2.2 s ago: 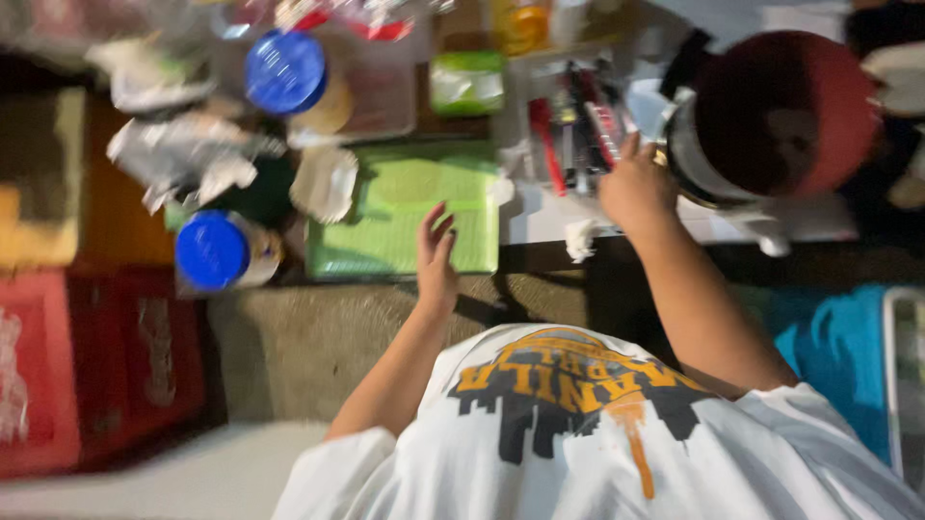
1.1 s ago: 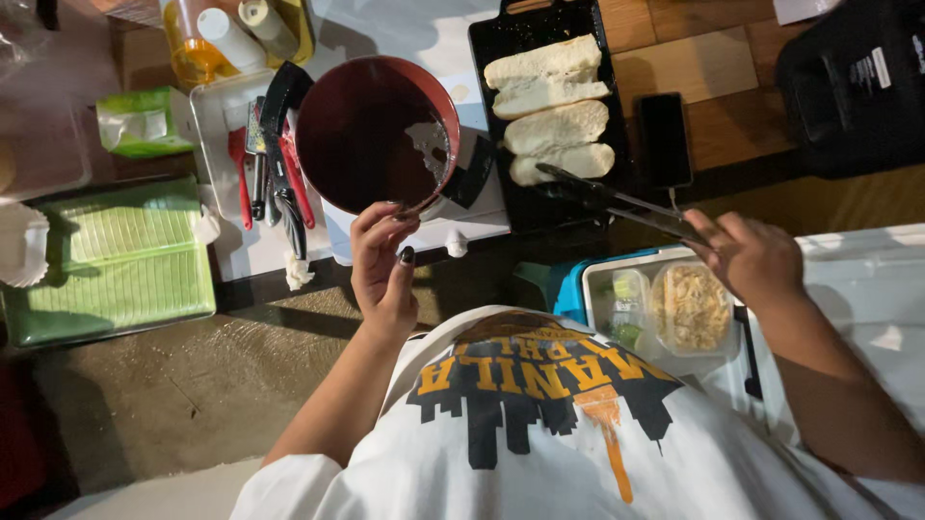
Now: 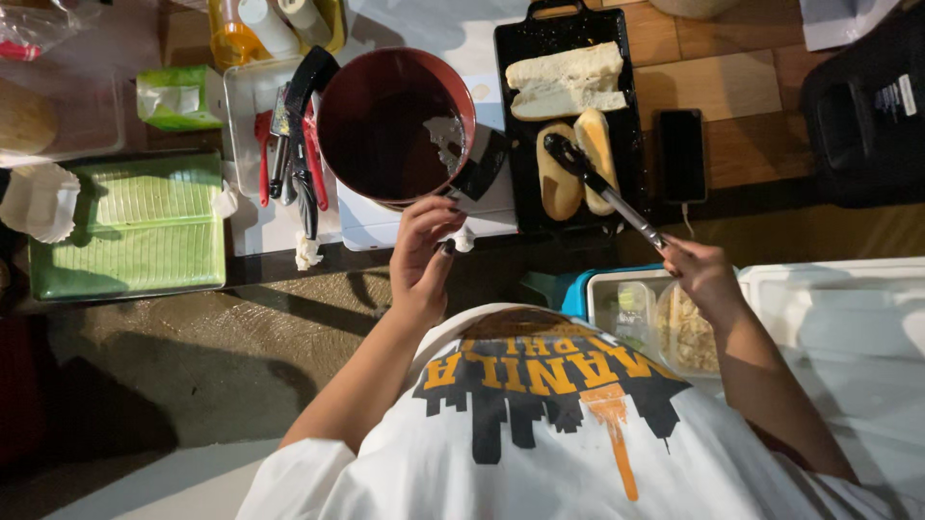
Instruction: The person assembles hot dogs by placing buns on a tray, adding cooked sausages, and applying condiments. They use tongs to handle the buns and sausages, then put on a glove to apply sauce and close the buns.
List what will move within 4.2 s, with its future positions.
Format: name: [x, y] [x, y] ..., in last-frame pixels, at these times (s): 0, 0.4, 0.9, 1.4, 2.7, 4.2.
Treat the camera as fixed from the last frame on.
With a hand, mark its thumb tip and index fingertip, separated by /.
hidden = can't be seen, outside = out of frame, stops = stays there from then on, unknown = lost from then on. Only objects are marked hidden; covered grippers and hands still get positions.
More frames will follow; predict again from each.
metal tongs with black tips: [614, 199] [675, 244] [603, 221] [669, 187] [662, 159] [620, 17]
shorter split hot dog bun: [575, 165] [575, 165] [575, 165] [569, 164] [565, 171] [509, 199]
longer split hot dog bun: [565, 81] [565, 81] [565, 81] [565, 81] [565, 81] [523, 76]
left hand: [450, 250]/[451, 219] [463, 255]/[471, 223] [519, 233]/[535, 209] [580, 211]/[566, 194] [550, 237]/[549, 214] [473, 275]/[489, 245]
right hand: [668, 252]/[662, 243] [718, 303]/[722, 292] [663, 275]/[656, 262] [713, 258]/[701, 248] [706, 211]/[721, 177] outside

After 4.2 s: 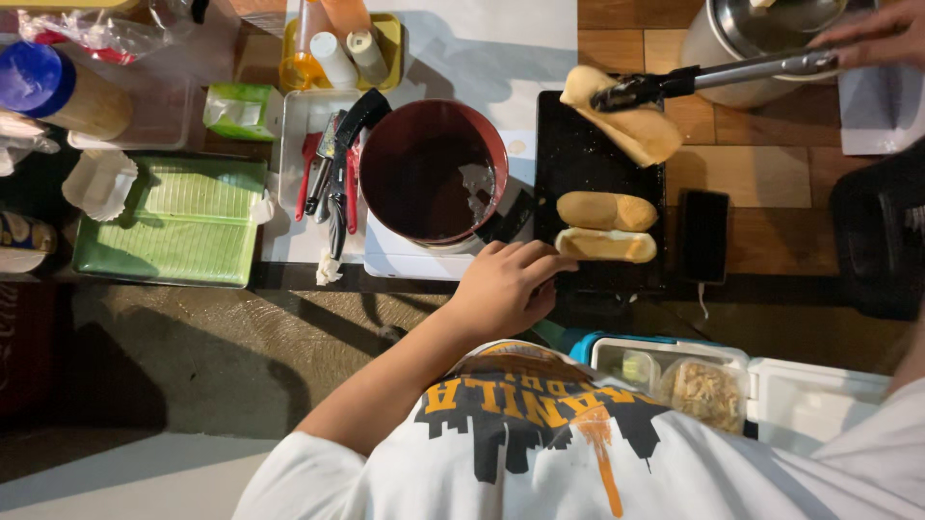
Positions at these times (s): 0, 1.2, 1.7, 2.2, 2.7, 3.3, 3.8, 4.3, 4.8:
metal tongs with black tips: [715, 77] [679, 141] [709, 123] [726, 174] [767, 181] [738, 108] [761, 87] [728, 167] [670, 203]
longer split hot dog bun: [622, 116] [602, 171] [608, 152] [616, 167] [656, 171] [663, 177] [680, 156] [669, 171] [616, 161]
left hand: [549, 292]/[573, 267] [474, 290]/[497, 261] [479, 286]/[502, 258] [475, 273]/[502, 247] [500, 275]/[528, 253] [481, 268]/[499, 238] [471, 243]/[485, 209] [488, 244]/[507, 210] [490, 251]/[511, 218]
right hand: [819, 59]/[794, 52] [769, 135]/[759, 118] [787, 140]/[784, 98] [797, 202]/[794, 154] [832, 213]/[828, 175] [830, 152]/[837, 123] [818, 155]/[826, 132] [784, 214]/[797, 190] [691, 269]/[685, 277]

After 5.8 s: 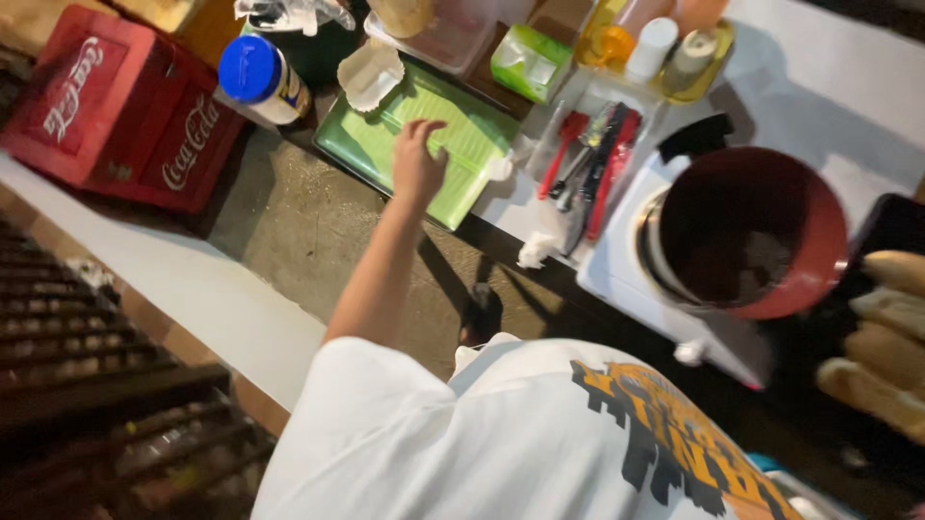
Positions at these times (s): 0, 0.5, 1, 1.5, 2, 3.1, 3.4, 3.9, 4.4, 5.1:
metal tongs with black tips: hidden hidden hidden hidden hidden hidden outside [922, 452] outside outside
white fluted paper tray: [370, 74] [370, 74] [370, 74] [391, 60] [479, 131] [478, 136] [474, 154] [509, 148] stops
white fluted paper tray: hidden hidden hidden hidden [395, 63] [430, 115] [464, 124] stops
small crumpled white tissue: [500, 169] [548, 185] [589, 253] hidden hidden hidden hidden hidden hidden hidden
larger crumpled white tissue: [536, 251] [536, 251] [571, 249] [577, 222] stops
left hand: [450, 152]/[452, 126] [517, 175]/[527, 164] [544, 244]/[568, 236] [435, 124]/[435, 114] [477, 189]/[481, 152] [444, 195]/[451, 158] [471, 204]/[477, 159] [773, 344]/[844, 332] [839, 371]/[916, 365] [845, 385]/[921, 381]
right hand: [859, 475]/[837, 467] outside/[745, 510] [744, 509]/[727, 495] [747, 487]/[730, 472] [750, 487]/[731, 471] [886, 517]/[863, 487] outside outside outside outside

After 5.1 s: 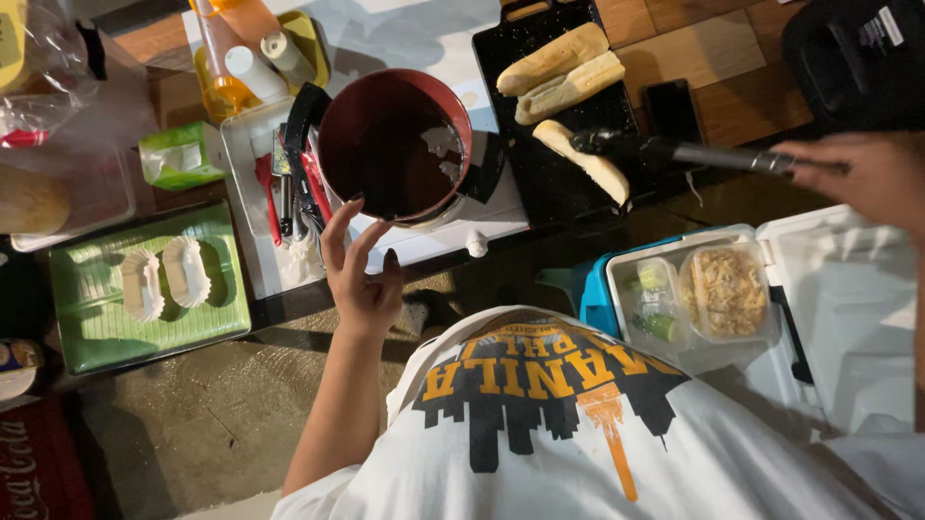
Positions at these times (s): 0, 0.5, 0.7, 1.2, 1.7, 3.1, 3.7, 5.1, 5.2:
metal tongs with black tips: [694, 153] [712, 121] [694, 160] [632, 175] hidden [247, 277] [240, 271] [268, 278] [267, 277]
shorter split hot dog bun: [581, 160] [617, 123] [615, 125] [576, 106] hidden [251, 228] stops
left hand: [384, 256]/[384, 222] [387, 258]/[390, 219] [389, 255]/[392, 220] [296, 275]/[283, 239] outside [198, 293]/[184, 254] [207, 291]/[196, 252] [203, 237]/[199, 239] [196, 236]/[194, 237]
right hand: [793, 178]/[780, 152] [793, 153]/[800, 124] [761, 210]/[780, 167] [679, 233]/[692, 212] unknown

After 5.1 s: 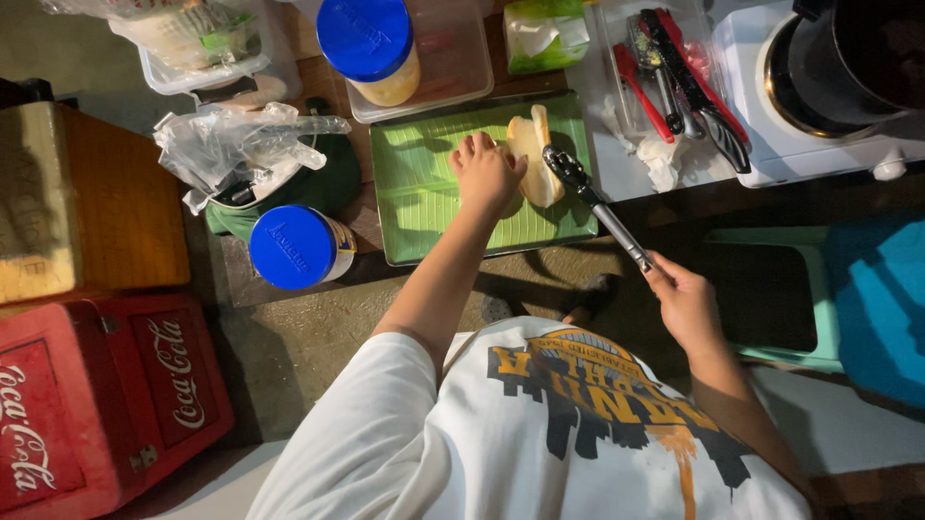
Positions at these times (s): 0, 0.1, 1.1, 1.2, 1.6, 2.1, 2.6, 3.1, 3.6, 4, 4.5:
metal tongs with black tips: [600, 211] [599, 210] [606, 206] [605, 207] [589, 207] [594, 201] [779, 175] outside outside outside outside
shorter split hot dog bun: [533, 156] [533, 156] [526, 152] [523, 153] [516, 156] [522, 152] [561, 182] stops
left hand: [522, 161]/[505, 163] [519, 158]/[505, 160] [507, 157]/[491, 160] [506, 159]/[491, 162] [505, 159]/[493, 164] [503, 157]/[491, 159] [514, 160]/[487, 129] [684, 144]/[670, 92] [890, 149]/[898, 94] [909, 152]/[924, 92] [916, 150]/outside
right hand: [647, 269]/[648, 252] [646, 270]/[647, 253] [642, 254]/[650, 236] [641, 255]/[649, 235] [624, 260]/[633, 237] [627, 258]/[639, 233] [812, 247]/[838, 220] outside outside outside outside

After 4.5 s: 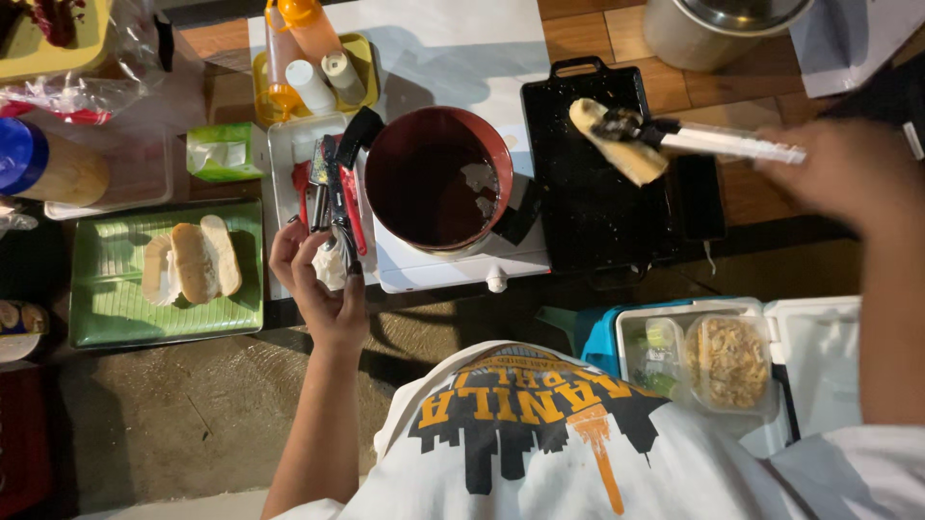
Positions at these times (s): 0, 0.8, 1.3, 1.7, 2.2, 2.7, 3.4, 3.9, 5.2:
metal tongs with black tips: [701, 139] [640, 133] [384, 250] [178, 344] [159, 336] [162, 335] [180, 330] [183, 333] [229, 323]
longer split hot dog bun: [619, 142] [586, 99] [338, 208] [155, 288] [159, 285] [155, 284] [182, 274] [186, 275] [204, 270]
left hand: [350, 274]/[324, 233] [149, 306]/[80, 278] outside [161, 287]/[148, 268] [164, 296]/[158, 282] [133, 287]/[137, 284] [148, 284]/[143, 286] [140, 285]/[137, 286] [136, 284]/[117, 272]
right hand: [765, 171]/[773, 138] [665, 204]/[674, 182] unknown

